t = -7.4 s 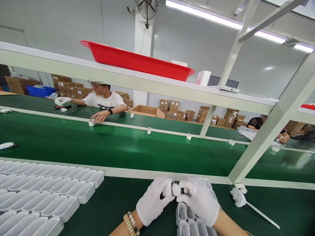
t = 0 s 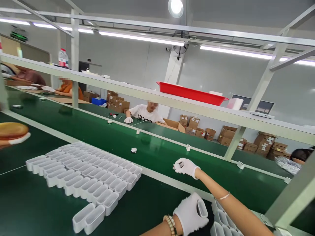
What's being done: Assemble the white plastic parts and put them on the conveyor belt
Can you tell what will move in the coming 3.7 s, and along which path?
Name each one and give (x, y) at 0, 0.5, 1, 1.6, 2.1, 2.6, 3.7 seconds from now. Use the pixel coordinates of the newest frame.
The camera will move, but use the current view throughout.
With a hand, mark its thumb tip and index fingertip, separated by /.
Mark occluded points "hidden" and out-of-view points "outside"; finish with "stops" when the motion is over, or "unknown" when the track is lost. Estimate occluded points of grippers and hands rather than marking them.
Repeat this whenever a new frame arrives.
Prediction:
white plastic shell: (202, 209) (202, 206) (201, 206) (200, 207) (200, 209) (199, 206) (212, 210)
white and black plug insert: (176, 167) (211, 206) (210, 209) (209, 210) (207, 210) (204, 209) hidden
left hand: (206, 221)/(201, 207) (204, 214)/(204, 201) (204, 212)/(204, 201) (204, 214)/(204, 201) (202, 217)/(205, 203) (203, 215)/(202, 199) (202, 223)/(204, 200)
right hand: (173, 165)/(175, 166) (213, 219)/(206, 203) (212, 221)/(205, 202) (213, 220)/(209, 211) (207, 225)/(201, 194) (207, 225)/(209, 215) unknown

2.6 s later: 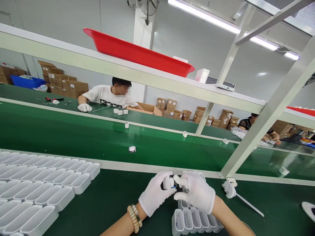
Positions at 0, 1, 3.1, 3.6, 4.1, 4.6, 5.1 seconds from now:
white plastic shell: (167, 183) (188, 185) hidden hidden hidden (211, 159) (211, 159)
white plastic shell: (184, 204) (184, 204) (174, 191) (170, 184) (168, 184) stops
white and black plug insert: (132, 149) (132, 149) (132, 149) (146, 159) (160, 169) (177, 181) (176, 182)
left hand: (172, 189)/(172, 175) (171, 195)/(174, 175) (173, 199)/(174, 194) (174, 194)/(172, 188) (173, 191)/(171, 183) (170, 189)/(172, 175) (169, 187)/(170, 174)

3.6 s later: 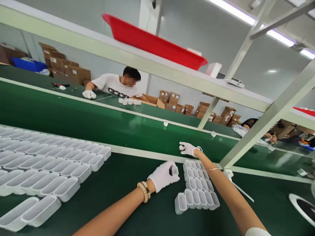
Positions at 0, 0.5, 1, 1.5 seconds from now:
white and black plug insert: (184, 150) (188, 155) (192, 161) (191, 163)
left hand: (177, 179)/(176, 174) (176, 177)/(174, 170) (174, 175)/(177, 163) (173, 174)/(174, 163)

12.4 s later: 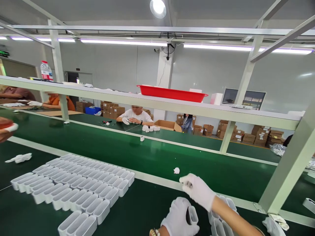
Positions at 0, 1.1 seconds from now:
white plastic shell: (192, 215) (190, 209)
left hand: (197, 229)/(192, 211) (192, 213)/(193, 203)

